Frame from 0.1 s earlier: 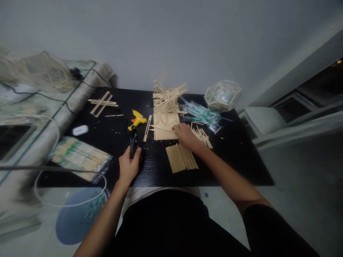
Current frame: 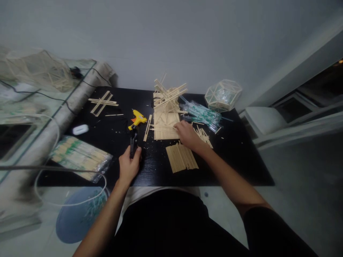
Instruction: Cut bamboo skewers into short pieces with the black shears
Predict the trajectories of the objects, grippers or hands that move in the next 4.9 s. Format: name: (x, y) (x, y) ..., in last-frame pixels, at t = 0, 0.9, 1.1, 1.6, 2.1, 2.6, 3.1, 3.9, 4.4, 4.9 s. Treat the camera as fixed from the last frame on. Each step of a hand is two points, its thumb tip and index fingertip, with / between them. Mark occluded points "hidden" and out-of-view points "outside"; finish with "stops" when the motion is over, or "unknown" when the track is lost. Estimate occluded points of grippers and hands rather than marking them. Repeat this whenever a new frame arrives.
black shears: (133, 143) (137, 143) (137, 143) (139, 143) (140, 144) (144, 146) (144, 146) (159, 155) (161, 157) (160, 159)
long bamboo skewer: (164, 127) (193, 168) (192, 169) (190, 169) stops
left hand: (140, 149)/(139, 153) (142, 150)/(140, 154) (142, 150)/(140, 154) (143, 150)/(140, 154) (144, 151)/(142, 154) (146, 152)/(145, 155) (147, 152)/(145, 154) (159, 163)/(158, 155) (161, 164)/(159, 163) (161, 164)/(157, 165)
right hand: (179, 130)/(174, 130) (178, 149)/(177, 146) (176, 151)/(175, 149) (173, 151)/(171, 151) (172, 151)/(172, 154) (172, 152)/(173, 154) (174, 153)/(171, 151) (173, 156)/(172, 155) (175, 158)/(175, 159) (175, 159)/(173, 158)

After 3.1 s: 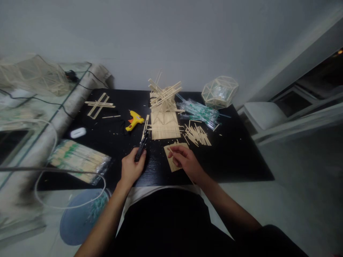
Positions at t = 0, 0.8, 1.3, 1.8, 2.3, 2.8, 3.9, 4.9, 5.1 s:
black shears: (141, 146) (157, 155) (159, 157) (158, 158) (159, 156) (160, 157) (154, 155) (115, 150) (113, 149)
long bamboo skewer: (185, 169) (185, 167) (185, 167) (185, 167) (184, 167) (184, 167) (184, 173) (152, 156) (143, 156)
left hand: (145, 152)/(144, 154) (157, 163)/(156, 155) (159, 164)/(157, 163) (160, 164)/(156, 165) (158, 161)/(152, 166) (159, 162)/(154, 165) (156, 160)/(151, 166) (136, 155)/(131, 160) (132, 155)/(126, 159)
right hand: (171, 152)/(168, 150) (170, 155)/(169, 154) (173, 157)/(172, 158) (173, 158)/(170, 157) (167, 154)/(169, 159) (169, 154)/(168, 160) (170, 151)/(166, 149) (179, 154)/(177, 151) (180, 152)/(177, 151)

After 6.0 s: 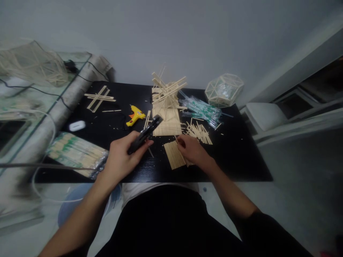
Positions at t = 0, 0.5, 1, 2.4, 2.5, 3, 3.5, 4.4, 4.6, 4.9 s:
black shears: (145, 134) (148, 134) (138, 144) (135, 141) (134, 141) (128, 147) (139, 151) (141, 151) (141, 151) (133, 149)
long bamboo skewer: (150, 151) (151, 149) (151, 149) (151, 149) (151, 149) (151, 148) (148, 148) (147, 148) (146, 147) (143, 148)
short bamboo stick: (180, 147) (154, 151) (154, 151) (154, 151) (154, 150) (152, 151) hidden hidden hidden hidden
left hand: (150, 143)/(144, 144) (153, 143)/(147, 145) (150, 148)/(149, 146) (152, 150)/(148, 147) (153, 150)/(148, 147) (127, 155)/(124, 147) (130, 160)/(133, 145) (120, 162)/(129, 152) (118, 162)/(127, 156) (117, 159)/(122, 149)
right hand: (178, 145)/(176, 145) (151, 153)/(148, 154) stops

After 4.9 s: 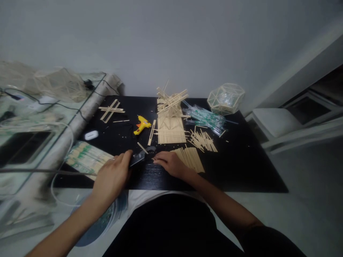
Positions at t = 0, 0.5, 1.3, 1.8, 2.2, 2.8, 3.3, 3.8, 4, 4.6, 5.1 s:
black shears: (139, 156) (138, 161) (151, 162) (154, 164) (155, 156) (148, 150) (143, 150) (142, 151) (141, 151) (139, 152) (137, 153)
long bamboo skewer: (148, 154) (147, 157) (157, 154) stops
short bamboo stick: hidden (155, 153) (153, 149) (159, 149) (172, 157) (174, 155) (163, 155) (164, 158) stops
left hand: (125, 165)/(129, 156) (139, 165)/(134, 168) (153, 162)/(146, 174) (158, 164)/(152, 174) (157, 157)/(152, 172) (144, 151)/(145, 168) (140, 150)/(144, 166) (139, 150)/(143, 166) (139, 150)/(143, 166) (137, 150)/(143, 165) (134, 149)/(143, 164)
right hand: (155, 161)/(153, 162) (159, 159)/(160, 159) (163, 159)/(160, 166) (167, 160)/(167, 168) (169, 157)/(167, 162) (173, 157)/(168, 152) (159, 150)/(157, 147) (156, 149)/(157, 150) (173, 144)/(175, 148) (189, 139)/(188, 138) (190, 136)/(189, 138)

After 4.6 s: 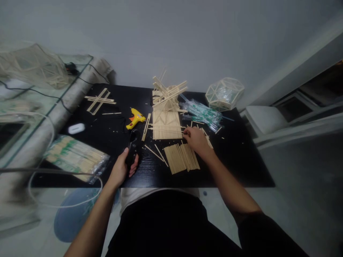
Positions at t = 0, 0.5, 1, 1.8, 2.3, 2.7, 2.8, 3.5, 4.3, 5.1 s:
black shears: (132, 148) (129, 150) (129, 150) (157, 153) (158, 154) (158, 153) (157, 153) (156, 154) (156, 155) (153, 159)
long bamboo skewer: (167, 130) (169, 130) (198, 149) (180, 160) (181, 161) (180, 160) (179, 160) (179, 163) (178, 163) (175, 165)
left hand: (130, 147)/(137, 162) (126, 146)/(136, 161) (126, 146)/(138, 159) (158, 162)/(154, 158) (158, 160)/(153, 162) (156, 159)/(150, 166) (155, 159)/(149, 167) (155, 161)/(150, 164) (155, 160)/(149, 169) (156, 160)/(150, 172)
right hand: (185, 135)/(184, 134) (187, 132)/(185, 134) (197, 120)/(198, 123) (167, 151)/(168, 151) (168, 151)/(168, 152) (166, 150)/(167, 154) (166, 150)/(166, 153) (166, 153)/(168, 162) stops

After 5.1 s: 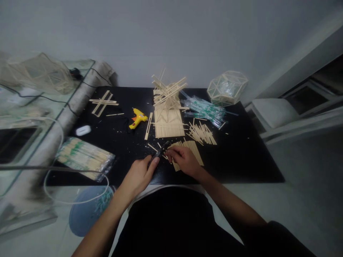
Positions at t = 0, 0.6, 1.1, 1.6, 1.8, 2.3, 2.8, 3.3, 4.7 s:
black shears: (155, 156) (150, 154) (145, 153) (145, 153) (145, 153) (142, 152) (141, 148) (106, 141) (128, 135)
long bamboo skewer: (177, 162) (179, 165) (181, 167) (181, 167) (181, 167) (182, 169) (175, 159) (150, 146) (146, 148)
left hand: (158, 158)/(154, 170) (148, 150)/(154, 169) (144, 146)/(156, 163) (143, 146)/(151, 168) (143, 146)/(155, 162) (139, 145)/(151, 162) (151, 153)/(152, 162) (130, 146)/(128, 144) (141, 141)/(138, 139)
right hand: (166, 150)/(170, 161) (166, 152)/(163, 160) (167, 150)/(163, 151) (166, 149)/(165, 153) (166, 149)/(167, 154) (167, 147)/(166, 152) (174, 141)/(171, 144) (171, 145)/(171, 145) (148, 151)/(147, 152)

